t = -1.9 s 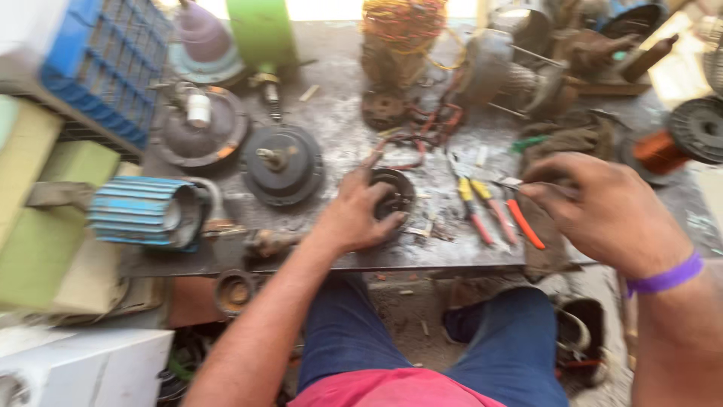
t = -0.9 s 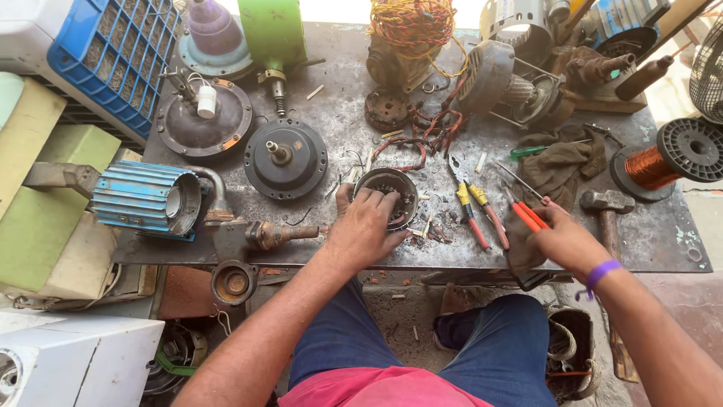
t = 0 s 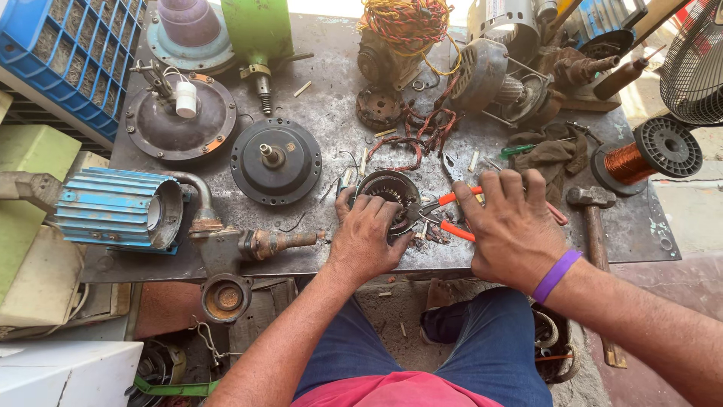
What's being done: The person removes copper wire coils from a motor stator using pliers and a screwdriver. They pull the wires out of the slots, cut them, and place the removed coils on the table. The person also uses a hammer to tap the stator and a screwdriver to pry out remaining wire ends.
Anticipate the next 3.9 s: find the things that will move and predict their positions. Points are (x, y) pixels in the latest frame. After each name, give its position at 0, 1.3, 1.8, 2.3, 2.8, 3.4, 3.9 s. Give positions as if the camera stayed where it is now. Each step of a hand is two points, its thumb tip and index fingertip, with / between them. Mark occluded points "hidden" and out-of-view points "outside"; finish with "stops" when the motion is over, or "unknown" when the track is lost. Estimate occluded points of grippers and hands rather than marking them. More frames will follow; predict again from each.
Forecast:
orange-handled cutting pliers: (447, 211) (430, 195) (422, 194) (431, 189) (468, 227) (451, 233) (443, 226)
left hand: (408, 237)/(398, 210) (406, 228)/(393, 205) (404, 229)/(393, 202) (404, 228)/(381, 164) (428, 234)/(406, 187) (383, 212)/(420, 197) (387, 219)/(411, 191)
right hand: (487, 238)/(464, 181) (464, 196)/(438, 162) (451, 204)/(427, 156) (472, 198)/(437, 156) (514, 263)/(491, 191) (484, 270)/(477, 210) (473, 261)/(481, 208)

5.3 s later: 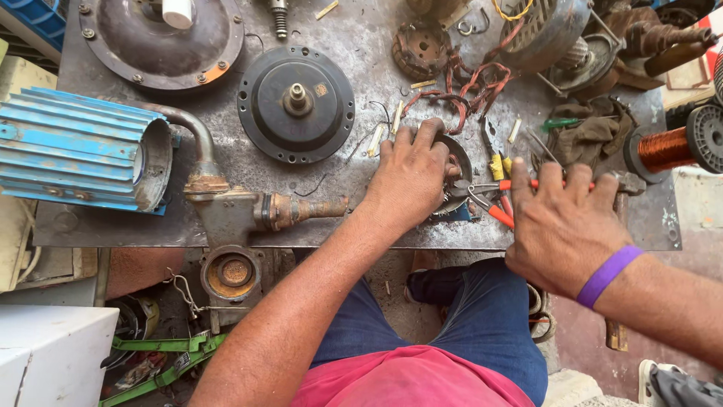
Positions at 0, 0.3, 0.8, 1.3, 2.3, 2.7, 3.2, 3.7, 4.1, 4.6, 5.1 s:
motor stator in blue housing: (443, 177) (441, 179) (439, 178) (440, 178) (434, 181) (435, 185) (430, 199) (427, 201) (408, 186) (404, 195) (416, 181)
orange-handled cutting pliers: (488, 197) (493, 198) (487, 196) (490, 198) (516, 207) (504, 208) (549, 255) (505, 329) (517, 227) (480, 221) (480, 221)
red-handled screwdriver: (548, 151) (548, 151) (548, 151) (548, 151) (548, 151) (548, 151) (548, 151) (548, 151) (548, 151) (540, 195) (529, 222)
left hand: (449, 173)/(436, 162) (449, 169)/(437, 159) (449, 169)/(435, 163) (448, 167)/(434, 161) (438, 182)/(433, 172) (442, 181)/(435, 173) (455, 173)/(445, 158) (483, 133)/(452, 92) (394, 199)/(372, 133) (387, 188)/(407, 116) (415, 139)/(399, 139)
right hand: (526, 245)/(528, 161) (529, 228)/(527, 178) (519, 217)/(525, 178) (523, 216)/(511, 184) (539, 227)/(525, 165) (529, 221)/(511, 171) (542, 275)/(537, 220) (488, 352)/(485, 313) (489, 251)/(510, 204) (551, 207)/(552, 197) (552, 229)/(557, 215)

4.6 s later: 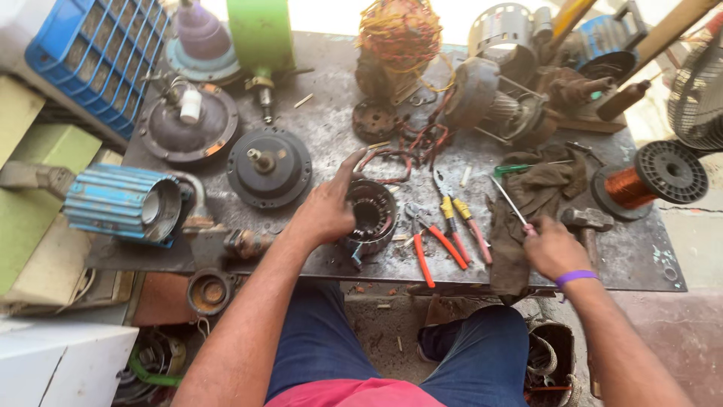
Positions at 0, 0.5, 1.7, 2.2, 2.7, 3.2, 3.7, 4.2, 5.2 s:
motor stator in blue housing: (367, 215) (381, 205) (379, 217) (386, 202) (380, 211) (387, 202) (389, 198) (395, 194) (402, 188)
orange-handled cutting pliers: (430, 241) (430, 241) (430, 241) (430, 241) (427, 237) (459, 250) (408, 204) (402, 187) (417, 173)
red-handled screwdriver: (522, 220) (422, 217) hidden (441, 196) (463, 194) stops
left hand: (348, 208)/(358, 152) (368, 169)/(362, 172) (363, 185)/(361, 183) (372, 168)/(373, 167) (389, 189)/(376, 175) (397, 242)/(377, 207) (398, 238)/(384, 206) (400, 236)/(383, 202) (401, 229)/(380, 191)
right hand: (533, 231)/(537, 223) (442, 220)/(460, 213) (379, 197)/(378, 184) (467, 203)/(482, 195) (426, 270)/(445, 228) (468, 266)/(459, 242) (460, 230)/(417, 179) (462, 219)/(417, 167) (478, 173)/(432, 156)

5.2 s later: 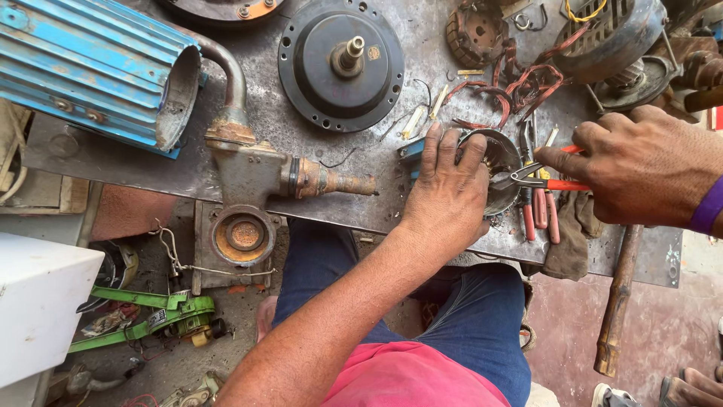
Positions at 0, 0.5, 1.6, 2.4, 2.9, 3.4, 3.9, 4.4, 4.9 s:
motor stator in blue housing: (483, 172) (485, 172) (494, 195) (480, 194) (472, 193) (477, 194) (479, 192) (480, 186) (464, 224)
orange-handled cutting pliers: (542, 172) (539, 174) (576, 253) (559, 228) (531, 215) (517, 211) (518, 210) (522, 223) (551, 238)
left hand: (481, 226)/(473, 175) (482, 225)/(473, 175) (466, 201)/(501, 179) (478, 192)/(488, 182) (476, 187)/(471, 183) (480, 184)/(476, 175) (478, 179)/(478, 174) (495, 173)/(493, 158) (501, 155)/(496, 146)
right hand: (607, 190)/(543, 147) (593, 189)/(535, 147) (598, 301)/(575, 228) (598, 283)/(586, 240) (572, 265)/(562, 222) (555, 258)/(554, 226) (545, 236)/(565, 220) (545, 258)/(551, 232) (542, 243)/(574, 228)

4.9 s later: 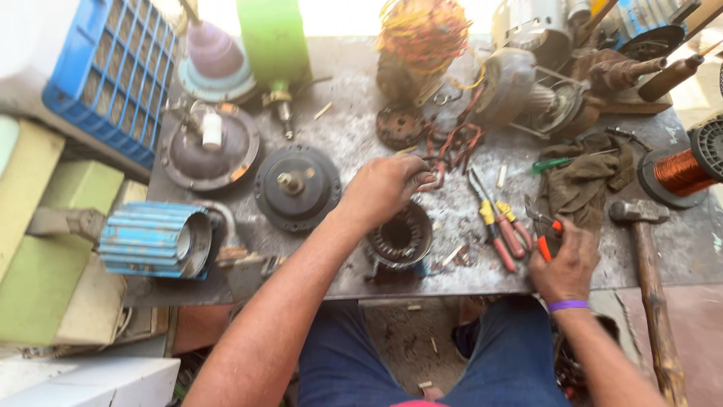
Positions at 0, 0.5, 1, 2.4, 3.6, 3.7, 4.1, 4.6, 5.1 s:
motor stator in blue housing: (399, 239) (399, 239) (417, 226) (402, 240) (404, 240) (404, 240) (404, 240) (407, 248) (422, 247)
orange-handled cutting pliers: (543, 234) (519, 233) (526, 225) (526, 227) (529, 224) (534, 221) (549, 214) (541, 224) (541, 224)
left hand: (426, 180)/(425, 174) (411, 145)/(410, 117) (399, 225)/(382, 180) (415, 224)/(406, 211) (388, 222)/(371, 199) (377, 261)/(350, 231) (380, 270)/(364, 268) (404, 206)/(387, 215) (421, 279)/(443, 233)
right hand: (538, 242)/(562, 218) (520, 244)/(542, 215) (512, 234)/(549, 215) (520, 236)/(549, 219) (520, 236)/(557, 219) (522, 235)/(566, 218) (525, 225)/(588, 208) (483, 239)/(491, 221) (482, 249)/(489, 234)

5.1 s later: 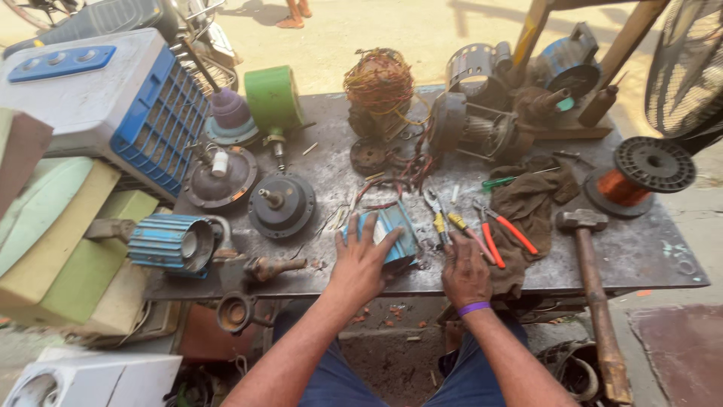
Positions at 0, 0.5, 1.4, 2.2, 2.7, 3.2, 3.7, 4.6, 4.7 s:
red-handled screwdriver: (445, 226) (480, 204) (365, 231) (387, 234) (413, 249) (422, 247) (433, 277) (392, 285) (389, 284)
left hand: (385, 267)/(399, 225) (376, 215)/(386, 202) (376, 196)/(377, 201) (379, 194)/(380, 199) (382, 196)/(381, 200) (378, 195)/(379, 195) (384, 201)/(382, 205) (384, 196)/(381, 199) (383, 194)/(381, 198)
right hand: (449, 247)/(453, 233) (477, 227)/(485, 211) (424, 261)/(420, 237) (422, 262)/(439, 258) (443, 272)/(454, 274) (451, 270)/(453, 268) (454, 291)/(450, 289) (413, 313)/(418, 294) (411, 315)/(416, 294)

